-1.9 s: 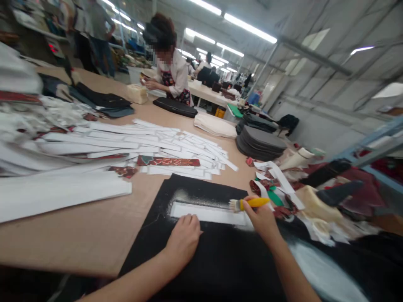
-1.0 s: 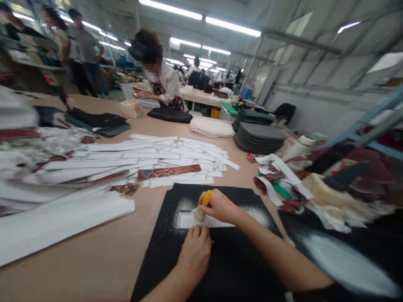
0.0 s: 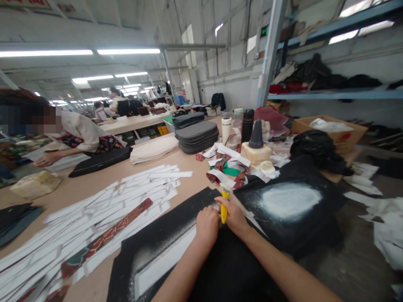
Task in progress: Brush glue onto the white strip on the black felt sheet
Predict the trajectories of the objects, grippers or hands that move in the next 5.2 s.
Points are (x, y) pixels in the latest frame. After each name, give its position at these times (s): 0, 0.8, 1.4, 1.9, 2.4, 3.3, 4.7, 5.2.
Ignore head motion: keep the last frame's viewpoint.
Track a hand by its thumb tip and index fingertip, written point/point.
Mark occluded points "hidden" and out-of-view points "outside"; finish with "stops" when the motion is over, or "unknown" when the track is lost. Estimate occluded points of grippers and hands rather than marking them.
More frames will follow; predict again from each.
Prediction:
yellow-handled glue brush: (224, 207) (209, 220) (205, 222) (203, 217) (204, 215) (202, 221) (191, 218) (214, 203)
red patterned strip with white back: (173, 255) (184, 241) (138, 241) outside outside hidden hidden hidden
white fabric strip: hidden hidden (178, 248) (178, 248) (178, 248) (163, 261) (140, 280) (140, 280)
left hand: (214, 214)/(217, 215) (178, 228)/(177, 221) (126, 240)/(125, 241) outside (144, 187)/(145, 182) outside/(132, 275) outside/(149, 289) outside/(145, 287)
right hand: (221, 205)/(215, 199) (205, 224)/(202, 219) (203, 224)/(199, 222) (206, 226)/(197, 224) (207, 226)/(198, 224) (204, 226)/(197, 224) (187, 223)/(189, 221) (208, 208)/(206, 202)

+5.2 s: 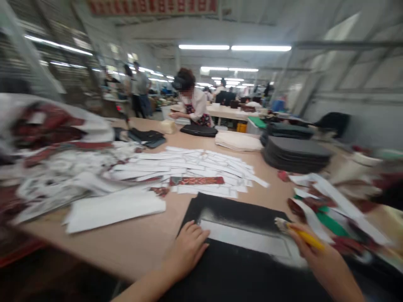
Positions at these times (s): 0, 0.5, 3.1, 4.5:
yellow-handled glue brush: (301, 235) (203, 224) (293, 236) (287, 234)
white fabric strip: hidden (121, 212) (245, 238) (236, 235)
left hand: (206, 243)/(211, 235) (146, 215)/(148, 215) (204, 227)/(201, 230) (203, 225)/(201, 224)
right hand: (290, 233)/(286, 224) (209, 224)/(196, 225) (281, 240)/(280, 232) (293, 243)/(282, 233)

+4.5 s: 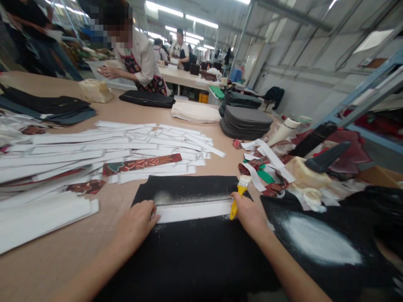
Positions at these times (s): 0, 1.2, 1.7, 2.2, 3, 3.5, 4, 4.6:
yellow-handled glue brush: (238, 197) (192, 204) (165, 202) (283, 176) (234, 205) (234, 194) (232, 194) (237, 195)
white fabric strip: (194, 211) (183, 214) (200, 212) (259, 190) hidden hidden hidden hidden
left hand: (156, 214)/(154, 213) (147, 213)/(153, 204) (146, 219)/(155, 207) (153, 218)/(155, 219) (154, 204)/(153, 207) (155, 213)/(155, 215) (154, 213)/(155, 217) (156, 212)/(153, 218)
right hand: (242, 203)/(234, 197) (191, 208)/(184, 204) (168, 208)/(158, 205) (270, 169)/(278, 158) (225, 214)/(224, 206) (227, 201)/(227, 194) (226, 200)/(226, 193) (238, 204)/(230, 194)

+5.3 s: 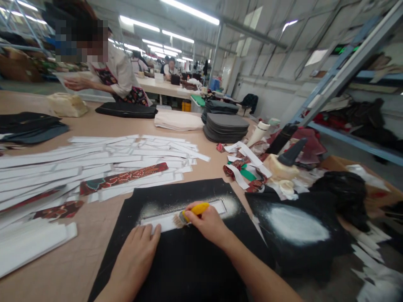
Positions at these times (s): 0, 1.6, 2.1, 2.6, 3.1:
yellow-handled glue brush: (192, 213) hidden (161, 211) (235, 196) (237, 203)
left hand: (144, 239)/(159, 226) (172, 240)/(173, 225) (169, 241)/(176, 226) (201, 220)/(203, 220) (208, 212)/(211, 216)

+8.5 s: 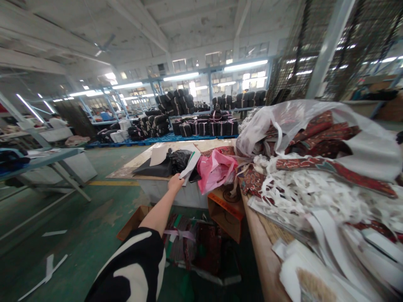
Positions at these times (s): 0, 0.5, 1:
left hand: (184, 177)/(181, 175) (184, 167)/(183, 169) (199, 149)/(200, 151)

